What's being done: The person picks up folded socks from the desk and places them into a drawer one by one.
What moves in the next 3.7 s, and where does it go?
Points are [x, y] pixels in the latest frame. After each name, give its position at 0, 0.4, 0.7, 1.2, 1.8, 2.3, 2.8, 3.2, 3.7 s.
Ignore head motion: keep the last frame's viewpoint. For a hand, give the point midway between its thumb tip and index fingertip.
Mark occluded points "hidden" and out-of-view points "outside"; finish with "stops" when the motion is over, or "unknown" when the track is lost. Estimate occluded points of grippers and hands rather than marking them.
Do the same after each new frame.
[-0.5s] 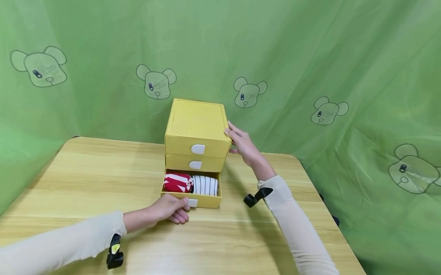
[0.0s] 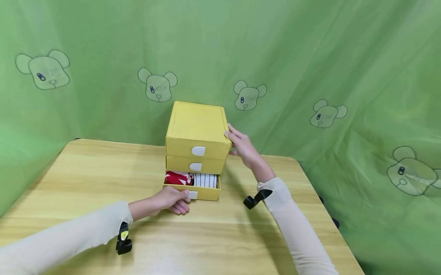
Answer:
yellow drawer with white pull tab: [192, 189] [193, 187] [193, 184] [193, 181] stops
left hand: [201, 196] [201, 193] [202, 189] [202, 184] stops

